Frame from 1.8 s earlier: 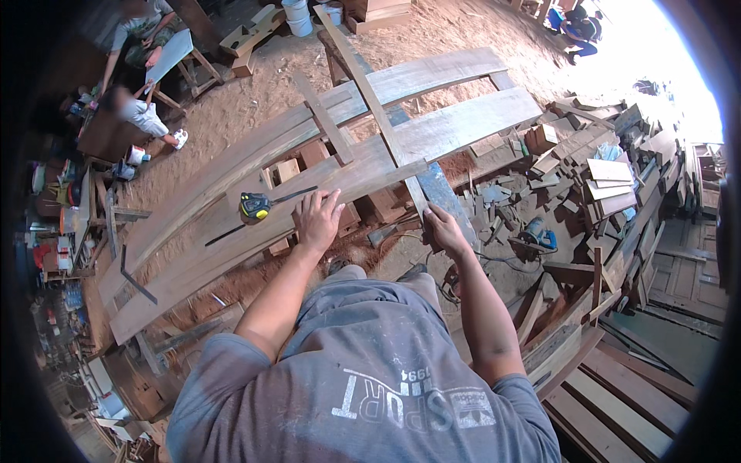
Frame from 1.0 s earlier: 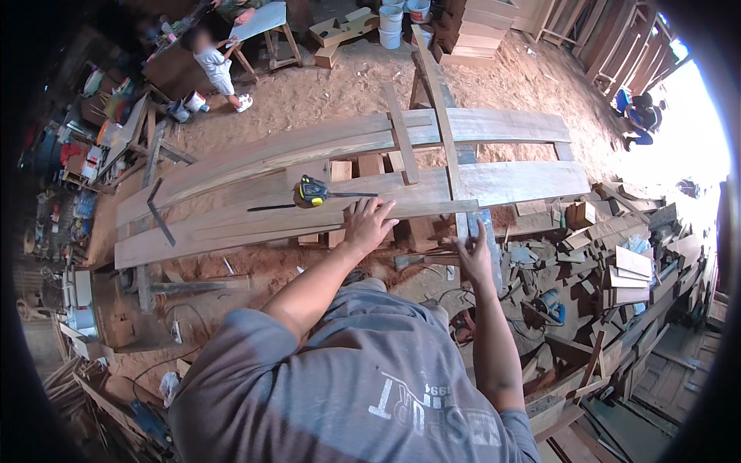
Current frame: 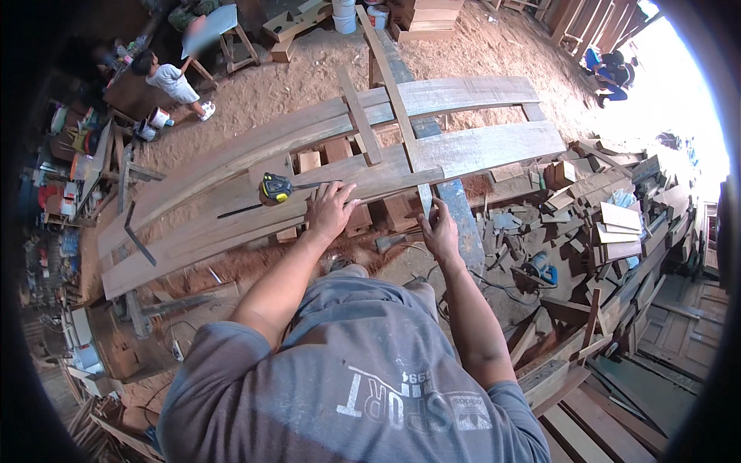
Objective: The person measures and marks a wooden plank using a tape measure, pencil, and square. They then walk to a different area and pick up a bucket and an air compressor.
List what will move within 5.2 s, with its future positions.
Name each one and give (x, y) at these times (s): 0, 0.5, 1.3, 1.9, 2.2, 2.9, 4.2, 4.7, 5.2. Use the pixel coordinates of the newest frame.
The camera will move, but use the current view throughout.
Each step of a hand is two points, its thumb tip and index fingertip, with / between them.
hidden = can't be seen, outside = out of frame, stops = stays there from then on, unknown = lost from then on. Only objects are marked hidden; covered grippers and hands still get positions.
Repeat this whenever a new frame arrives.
wooden strip being cut to length: (401, 113) (403, 112) (404, 129) (404, 117) (400, 114) (404, 123) (406, 130) (403, 123) (398, 113)
right hand: (422, 215)/(435, 200) (427, 227)/(440, 217) (444, 248)/(434, 254) (434, 247)/(447, 232) (437, 248)/(447, 234) (433, 254)/(448, 232) (436, 264)/(450, 246) (435, 260)/(442, 261) (424, 232)/(442, 221)

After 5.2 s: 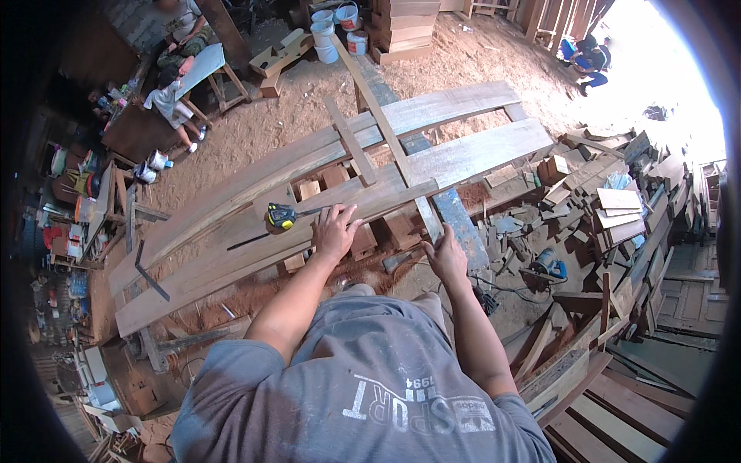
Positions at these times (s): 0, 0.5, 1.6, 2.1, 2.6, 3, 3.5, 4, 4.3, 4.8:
wooden strip being cut to length: (388, 133) (442, 125) (502, 205) (461, 218) (464, 218) (487, 209) (502, 217) (444, 171) (435, 181) (499, 227)
red circular saw: (483, 303) (483, 303) (483, 303) (483, 303) (483, 303) (483, 303) (483, 303) (475, 310) (478, 315) (499, 321)
left hand: (360, 222)/(355, 206) (351, 215)/(344, 200) (413, 257)/(404, 242) (366, 266)/(358, 248) (349, 264)/(337, 263) (387, 253)/(381, 234) (411, 256)/(403, 238) (393, 259)/(376, 243) (394, 258)/(379, 242) (404, 255)/(393, 241)
right hand: (427, 243)/(443, 231) (448, 245)/(462, 240) (462, 241)/(478, 221) (449, 238)/(456, 215) (449, 239)/(456, 216) (447, 238)/(455, 217) (487, 300)/(485, 302) (452, 296)/(454, 295) (464, 310)/(465, 303) (507, 315)/(511, 308)

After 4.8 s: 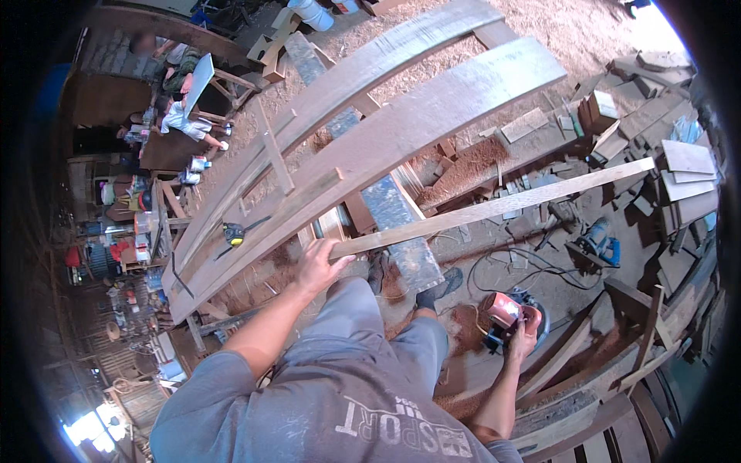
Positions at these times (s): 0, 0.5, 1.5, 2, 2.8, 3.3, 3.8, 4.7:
wooden strip being cut to length: (492, 208) (496, 211) (508, 218) (490, 225) (511, 221) (432, 244) (422, 246) (428, 232)
red circular saw: (514, 319) (523, 344) (509, 358) (495, 349) (475, 295) (477, 275) (476, 271) (493, 300)
left hand: (350, 259)/(336, 243) (382, 255)/(374, 236) (392, 252)/(389, 230) (393, 247)/(381, 221) (390, 260)/(386, 239) (389, 263)/(384, 242) (389, 264)/(385, 245) (383, 256)/(378, 235)
right hand: (519, 317)/(528, 307) (519, 352)/(527, 340) (527, 346)/(532, 347) (483, 365)/(491, 350) (457, 307)/(469, 302) (464, 284)/(475, 276) (464, 278)/(474, 270) (488, 321)/(500, 303)

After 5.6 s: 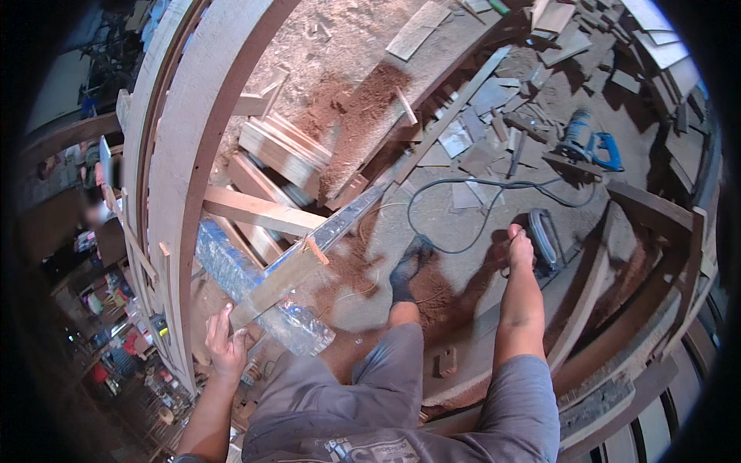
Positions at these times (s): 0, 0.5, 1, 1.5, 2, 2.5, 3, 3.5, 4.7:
wooden strip being cut to length: (273, 287) (287, 277) (187, 424) (131, 426) (108, 319) (125, 293) (137, 289) (137, 296) hidden
red circular saw: (537, 243) (499, 240) stops
medium-length wooden batten: (177, 314) (177, 314) (177, 314) (177, 314) (185, 316) (182, 307) (201, 298) (205, 291) (209, 301)
short wooden slat: (131, 237) (131, 237) (131, 237) (131, 237) (131, 237) (131, 237) (131, 237) (131, 237) (115, 239)
left hand: (245, 322)/(228, 300) (259, 321)/(243, 296) (238, 361)/(223, 336) (193, 357)/(178, 331) (193, 303)/(180, 287) (182, 308)/(169, 298) (194, 295)/(183, 284) (193, 297)/(184, 285) (195, 356)/(193, 348)
right hand: (516, 242)/(521, 238) (427, 249)/(430, 227) (342, 367)/(350, 332) (225, 383)/(184, 369) (254, 304)/(295, 300) (225, 265)/(264, 253) (223, 251)/(258, 222) (248, 274)/(234, 230) (165, 219)/(172, 202)

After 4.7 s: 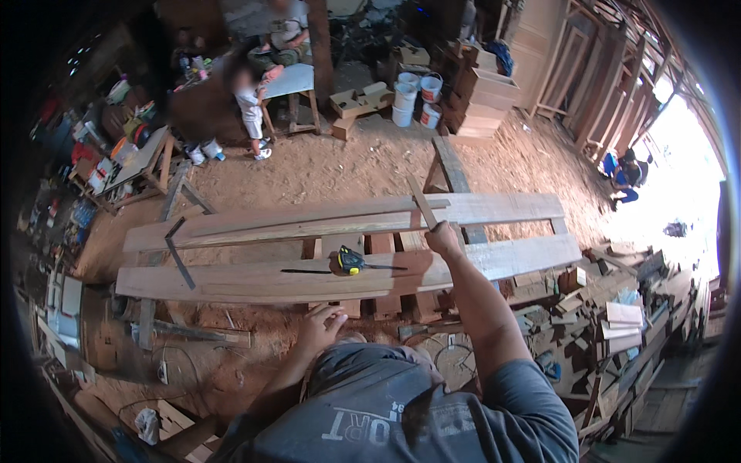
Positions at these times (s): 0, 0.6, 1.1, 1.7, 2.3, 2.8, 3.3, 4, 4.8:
wooden strip being cut to length: hidden (472, 277) (472, 277) (458, 258) (462, 260) (435, 261) (432, 260) (425, 258) (426, 260)
short wooden slat: (424, 206) (549, 283) (548, 302) stops
long thin wooden strip: (318, 213) (504, 211) (535, 220) stops
yellow and black tape measure: (350, 262) (350, 262) (350, 262) (346, 258) (330, 215) stops
thin dark metal blade: (386, 267) (386, 267) (386, 267) (381, 267) (359, 204) stops
left hand: (344, 318)/(340, 311) (377, 319)/(375, 313) (412, 314)/(410, 306) (359, 268)/(353, 248) (390, 259)/(388, 241) (379, 292)/(378, 278) (379, 291)/(379, 278) (392, 293)/(392, 280) (398, 293)/(396, 278)
right hand: (423, 235)/(430, 234) (528, 296)/(528, 296) (531, 304)/(547, 314) (458, 297)/(471, 278) (461, 302)/(472, 286) (435, 306)/(444, 288) (432, 303)/(441, 287) (432, 305)/(442, 289) (435, 293)/(451, 277)

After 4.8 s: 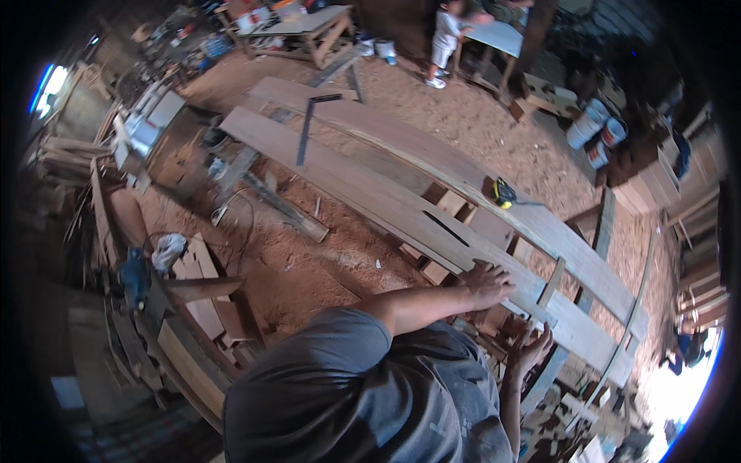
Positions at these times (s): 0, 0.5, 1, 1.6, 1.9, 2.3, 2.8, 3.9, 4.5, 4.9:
medium-length wooden batten: (423, 245) (419, 240) (419, 240) (419, 240) (419, 240) (419, 240) (419, 240) (405, 225) (381, 218) (381, 218)
yellow and black tape measure: (502, 193) (502, 193) (501, 192) (450, 241) (422, 274) (456, 276) (498, 290) (510, 308) (480, 277) (480, 274)
black pencil: (446, 228) (442, 220) (490, 206) (441, 224) (406, 236) (423, 242) hidden hidden (453, 247) (453, 248)
left hand: (503, 302)/(510, 287) (447, 307)/(440, 299) (350, 267)/(352, 268) (429, 238)/(430, 229) (427, 267)/(426, 266) (364, 213)/(366, 215) (377, 213)/(370, 207) (422, 241)/(424, 237) (368, 219)/(358, 227) (360, 195)/(354, 209)
right hand: (530, 327)/(550, 324) (457, 233)/(457, 224) (489, 198)/(500, 184) (455, 249)/(461, 228) (412, 273)/(426, 250) (448, 279)/(453, 271) (496, 286)/(500, 282) (507, 299)/(510, 299) (479, 273)/(482, 271) (478, 269)/(479, 267)

